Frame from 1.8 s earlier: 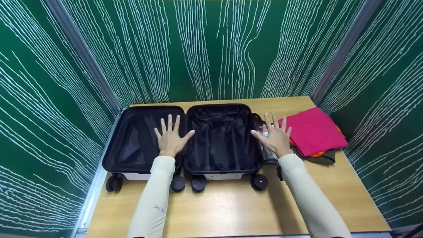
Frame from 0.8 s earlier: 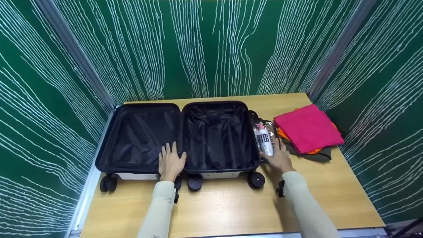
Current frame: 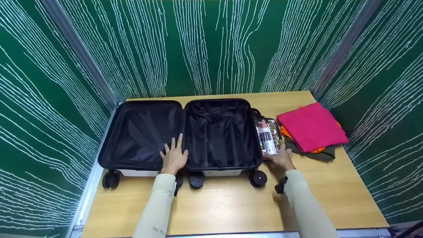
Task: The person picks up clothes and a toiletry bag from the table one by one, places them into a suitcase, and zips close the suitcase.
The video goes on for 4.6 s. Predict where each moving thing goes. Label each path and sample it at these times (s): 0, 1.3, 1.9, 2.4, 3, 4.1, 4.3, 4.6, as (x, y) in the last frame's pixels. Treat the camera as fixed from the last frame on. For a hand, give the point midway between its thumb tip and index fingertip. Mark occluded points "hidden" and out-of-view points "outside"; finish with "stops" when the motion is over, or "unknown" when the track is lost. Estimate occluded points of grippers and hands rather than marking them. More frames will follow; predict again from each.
clear toiletry bag with bottles: (268, 137) (273, 138) (273, 137) (272, 134) (273, 129) (275, 122) (275, 120) (271, 118)
right hand: (281, 146) (282, 150) (286, 148) (286, 145) (286, 139) (289, 134) (289, 132) (286, 131)

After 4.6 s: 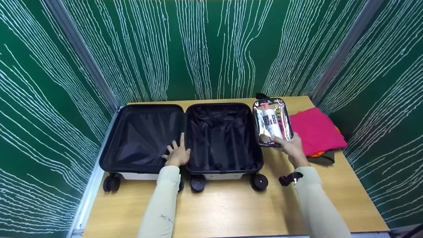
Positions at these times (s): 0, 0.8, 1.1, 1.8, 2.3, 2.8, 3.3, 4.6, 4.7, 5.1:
clear toiletry bag with bottles: (272, 122) (260, 120) (257, 120) (246, 121) (236, 126) (231, 133) (227, 139) (223, 144) stops
right hand: (286, 134) (275, 131) (271, 131) (259, 131) (250, 136) (245, 142) (241, 148) (241, 153) (241, 153) (246, 150)

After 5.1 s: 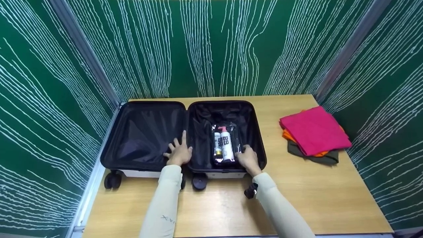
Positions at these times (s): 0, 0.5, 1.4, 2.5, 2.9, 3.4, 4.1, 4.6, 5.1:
right hand: (248, 148) (248, 146) (245, 147) (312, 143) (313, 150) (316, 151) (316, 152) (314, 152) (311, 154)

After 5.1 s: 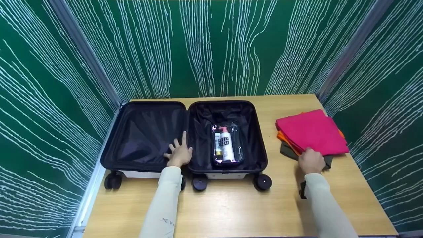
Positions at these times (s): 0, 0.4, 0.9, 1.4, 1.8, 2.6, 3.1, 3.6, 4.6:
folded pink shirt: (312, 133) (311, 133) (310, 134) (311, 131) (312, 131) (310, 123) (308, 125) (304, 128) (294, 117)
right hand: (313, 154) (314, 150) (314, 148) (321, 138) (328, 132) (340, 111) (343, 105) (338, 99) (330, 84)

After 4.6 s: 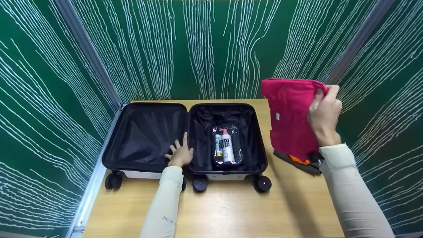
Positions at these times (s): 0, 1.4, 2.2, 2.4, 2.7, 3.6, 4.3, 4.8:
folded pink shirt: (294, 119) (263, 118) (246, 122) (241, 123) (232, 127) (212, 131) (230, 137) (232, 140)
right hand: (329, 88) (295, 85) (274, 90) (268, 91) (257, 95) (233, 100) (254, 108) (265, 114)

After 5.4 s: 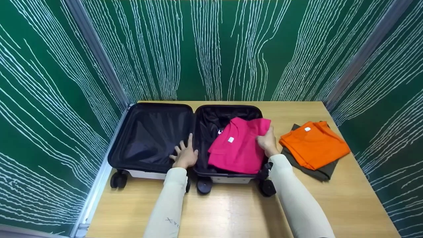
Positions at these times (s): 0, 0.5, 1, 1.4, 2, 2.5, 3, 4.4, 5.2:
right hand: (272, 129) (256, 121) (260, 130) (267, 140) (265, 136) (258, 138) (258, 141) (311, 154) (313, 155)

